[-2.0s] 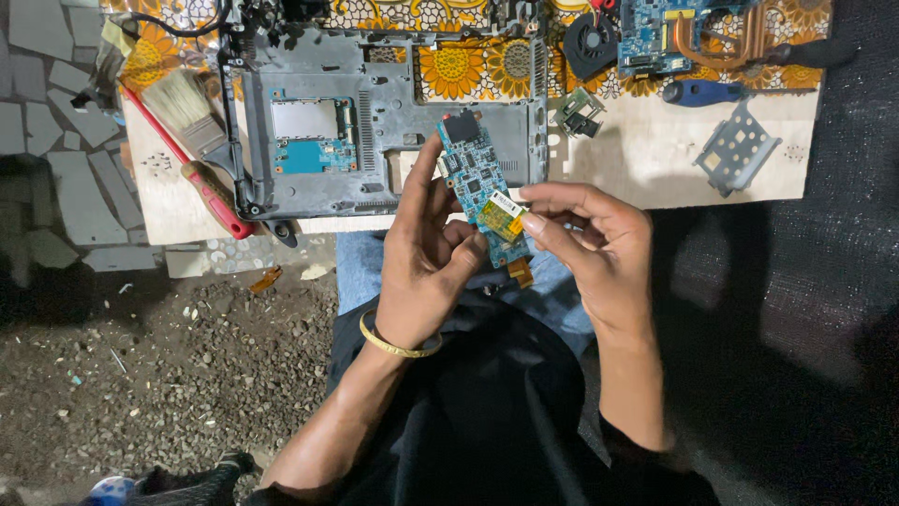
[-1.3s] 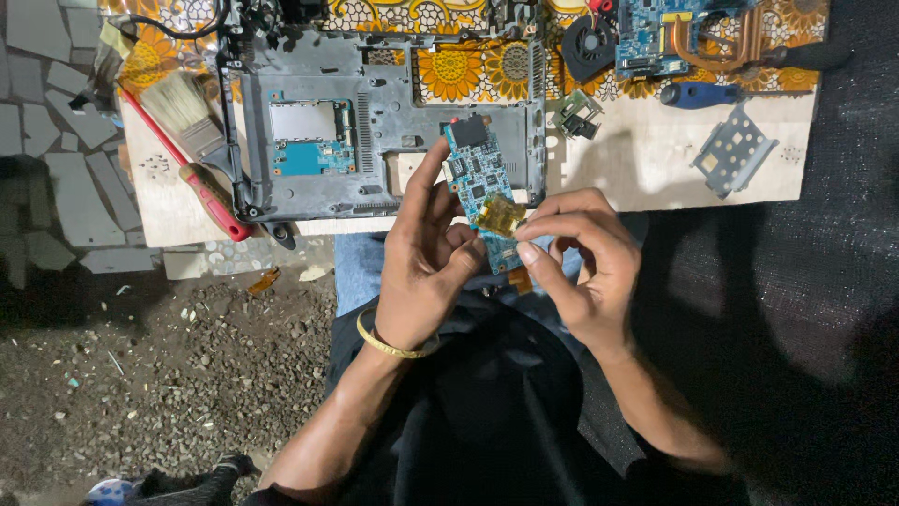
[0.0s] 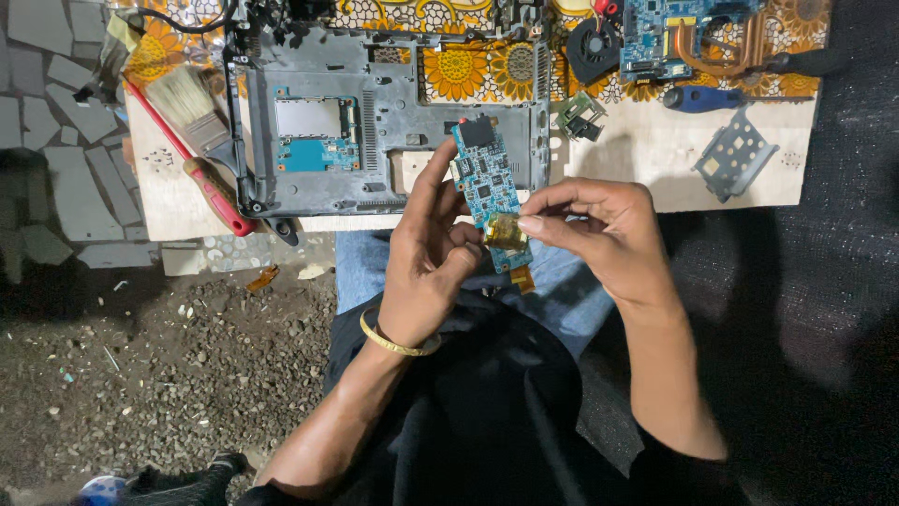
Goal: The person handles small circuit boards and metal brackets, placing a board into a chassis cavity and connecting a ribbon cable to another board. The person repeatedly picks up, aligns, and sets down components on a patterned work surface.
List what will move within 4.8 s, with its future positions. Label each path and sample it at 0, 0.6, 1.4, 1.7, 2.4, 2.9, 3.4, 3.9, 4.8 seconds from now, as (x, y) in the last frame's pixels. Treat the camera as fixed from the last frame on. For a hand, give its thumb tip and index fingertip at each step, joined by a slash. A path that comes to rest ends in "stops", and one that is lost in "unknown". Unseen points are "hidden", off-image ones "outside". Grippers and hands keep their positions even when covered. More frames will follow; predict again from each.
long narrow blue circuit board: (492, 194) (494, 206) (503, 204) (501, 191) (500, 175) (543, 241) (503, 177) (489, 152) (510, 167)
small yellow-taped module: (506, 232) (503, 240) (496, 246) (498, 231) (539, 224) (527, 297) (518, 242) (497, 219) (522, 228)
left hand: (475, 250)/(456, 148) (486, 248)/(459, 140) (471, 243)/(473, 182) (474, 250)/(476, 189) (460, 245)/(465, 184) (465, 224)/(492, 222) (476, 220)/(474, 205) (477, 220)/(474, 196) (491, 232)/(490, 209)
right hand: (520, 225)/(525, 209) (518, 232)/(520, 209) (514, 243)/(506, 234) (518, 230)/(509, 213) (561, 217)/(549, 206) (540, 283)/(527, 252) (546, 237)/(531, 227) (507, 222)/(517, 205) (534, 228)/(538, 218)

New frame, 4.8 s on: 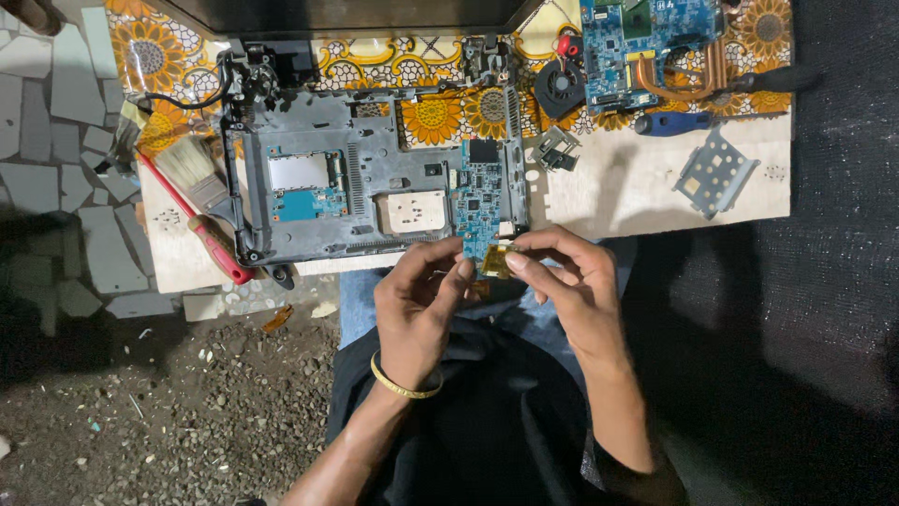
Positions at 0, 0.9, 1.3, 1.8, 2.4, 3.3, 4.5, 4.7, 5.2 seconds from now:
long narrow blue circuit board: (480, 204) (495, 216) stops
small yellow-taped module: (499, 260) (501, 261) (501, 253) (498, 255) (506, 268) (534, 233) (508, 245) (507, 246) (502, 250)
left hand: (468, 265)/(465, 244) (478, 274)/(479, 251) stops
right hand: (510, 259)/(514, 249) (509, 250)/(500, 242) (508, 242)/(505, 230) (504, 256)/(502, 243) (504, 257)/(510, 244) (541, 219)/(546, 204) (521, 242)/(530, 231) (519, 243)/(530, 232) (514, 249)/(526, 239)

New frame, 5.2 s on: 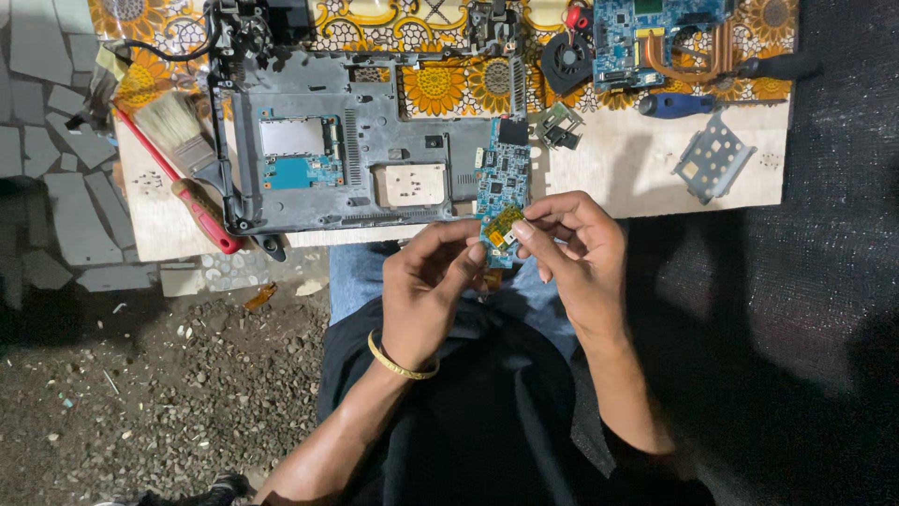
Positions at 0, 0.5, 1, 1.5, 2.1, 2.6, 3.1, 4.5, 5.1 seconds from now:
long narrow blue circuit board: (504, 190) (501, 189) (499, 189) (503, 189) (506, 191) (512, 195) (500, 205) (435, 211) (456, 214)
small yellow-taped module: (504, 226) (503, 233) (513, 237) (514, 234) (510, 230) (495, 243) (487, 249) (515, 239) (520, 241)
left hand: (482, 250)/(485, 227) (480, 249)/(483, 228) (477, 249)/(480, 228) (481, 249)/(485, 228) (488, 249)/(490, 231) (483, 247)/(488, 229) (476, 247)/(476, 235) (449, 252)/(486, 243) (461, 249)/(494, 250)
right hand: (517, 226)/(529, 216) (515, 234)/(527, 226) (511, 251)/(524, 220) (514, 237)/(531, 229) (504, 240)/(526, 236) (490, 248)/(510, 242) (476, 257)/(497, 247) (522, 238)/(526, 218) (533, 243)/(528, 216)

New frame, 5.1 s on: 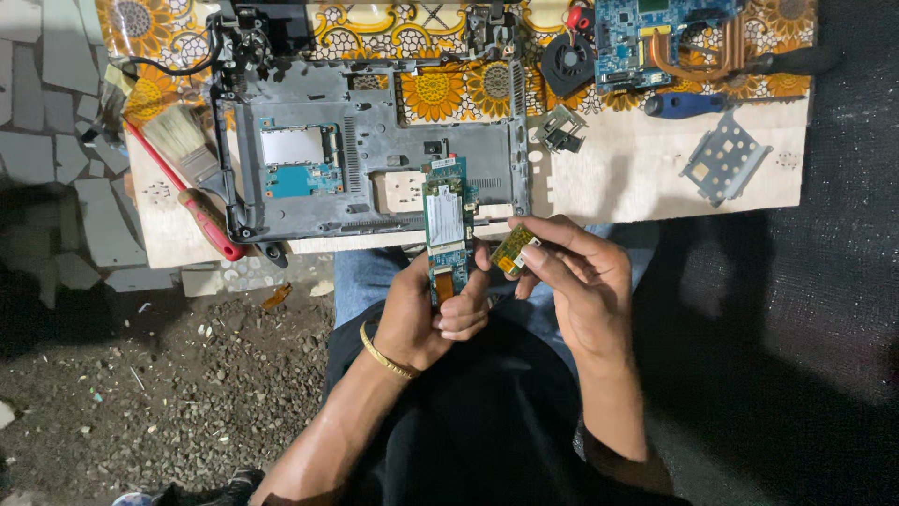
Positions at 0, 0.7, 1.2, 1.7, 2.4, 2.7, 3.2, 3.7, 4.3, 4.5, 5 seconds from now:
long narrow blue circuit board: (447, 225) (526, 235) (612, 185) (615, 166) (607, 157) stops
small yellow-taped module: (514, 250) (514, 260) (599, 192) (605, 192) (609, 200) (607, 212) (504, 264) (509, 249) (532, 243) (513, 249) (509, 235)
square blue board with silver card slot: (301, 162) (301, 162) (301, 162) (301, 162) (305, 158) (306, 145) (368, 233) (451, 217) (471, 218) stops
left hand: (456, 257)/(490, 258) (495, 267)/(497, 253) (496, 277)/(503, 263) (478, 277)/(485, 265) (296, 170)/(292, 118) (297, 153)/(272, 106) (331, 250)/(397, 207) (442, 231)/(404, 182) (444, 236)/(427, 197) stops
right hand: (527, 252)/(523, 225) (523, 255)/(524, 247) (604, 187)/(615, 181) (608, 190)/(620, 176) (617, 202)/(627, 195) (617, 218)/(622, 212) (513, 260)/(516, 234) (523, 242)/(519, 229) (537, 236)/(543, 215) (519, 240)/(535, 227) (517, 239)/(536, 236)

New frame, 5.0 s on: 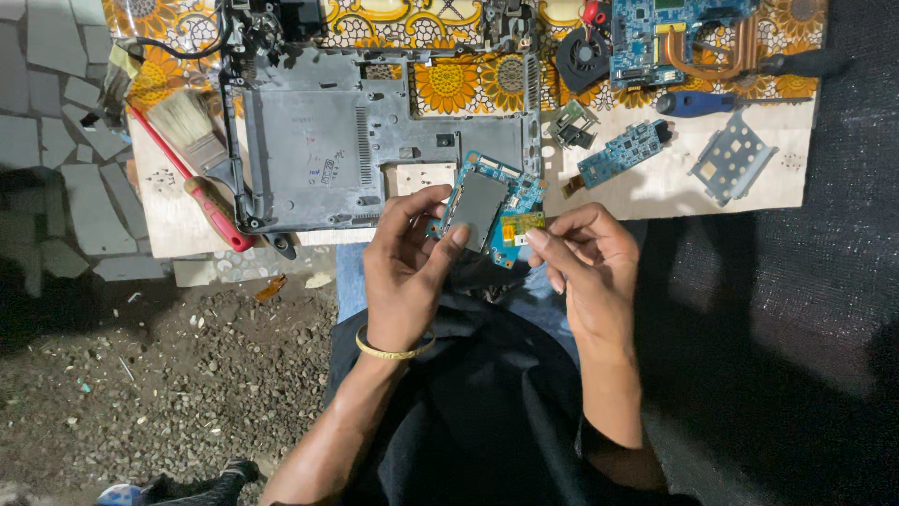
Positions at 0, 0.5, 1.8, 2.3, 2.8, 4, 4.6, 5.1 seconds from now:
long narrow blue circuit board: (622, 153) (622, 153) (622, 153) (620, 153) (618, 172) (481, 237) (517, 251) (502, 252)
small yellow-taped module: (524, 229) (512, 238) (548, 249) hidden hidden hidden hidden hidden
square blue board with silver card slot: (487, 208) (487, 210) (456, 238) (270, 163) (283, 156) (302, 150) stops
small metal bracket: (575, 121) (575, 121) (575, 121) (575, 121) (575, 121) (576, 122) (618, 151) (614, 149)
left hand: (463, 229)/(442, 189) (461, 229)/(445, 191) (437, 260)/(418, 233) (263, 192)/(219, 179) (278, 181)/(244, 163) (476, 258)/(474, 245) (514, 270)/(512, 254) (502, 270)/(503, 251)
right hand: (532, 234)/(550, 231) (521, 234)/(536, 221) (545, 251)/(554, 238) (614, 149)/(668, 150) (634, 163)/(678, 168) (569, 139)/(594, 119) (619, 163)/(634, 150) (574, 151)/(583, 138)

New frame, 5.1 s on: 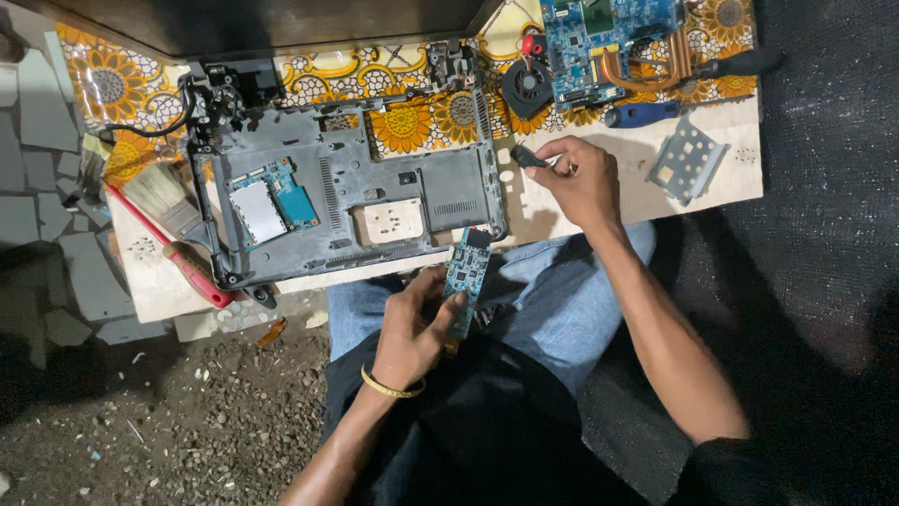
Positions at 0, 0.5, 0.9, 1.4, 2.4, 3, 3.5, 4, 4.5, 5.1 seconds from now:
long narrow blue circuit board: (465, 280) (448, 284) (386, 290) (370, 282) (367, 282) (357, 278) (360, 278) (364, 279) (370, 278) (372, 278)
small yellow-taped module: hidden (525, 135) (458, 125) (381, 114) hidden hidden hidden hidden hidden hidden
small black plastic piece: (527, 157) (470, 138) (340, 128) (339, 131) (339, 125) (331, 117) (331, 120) stops
left hand: (472, 296)/(472, 276) (457, 295)/(457, 275) (395, 302)/(398, 281) (380, 298)/(384, 280) (378, 296)/(382, 279) (372, 295)/(376, 279) (373, 295)/(377, 277) (377, 294)/(381, 278) (382, 294)/(386, 277) (386, 294)/(389, 273)
right hand: (534, 171)/(541, 158) (479, 152)/(486, 137) (354, 123)/(350, 120) (351, 119)/(344, 112) (352, 122)/(351, 121) (355, 111)/(349, 103) (346, 127)/(344, 117) (339, 126)/(342, 124) (330, 132)/(331, 124) (349, 128)/(331, 109)

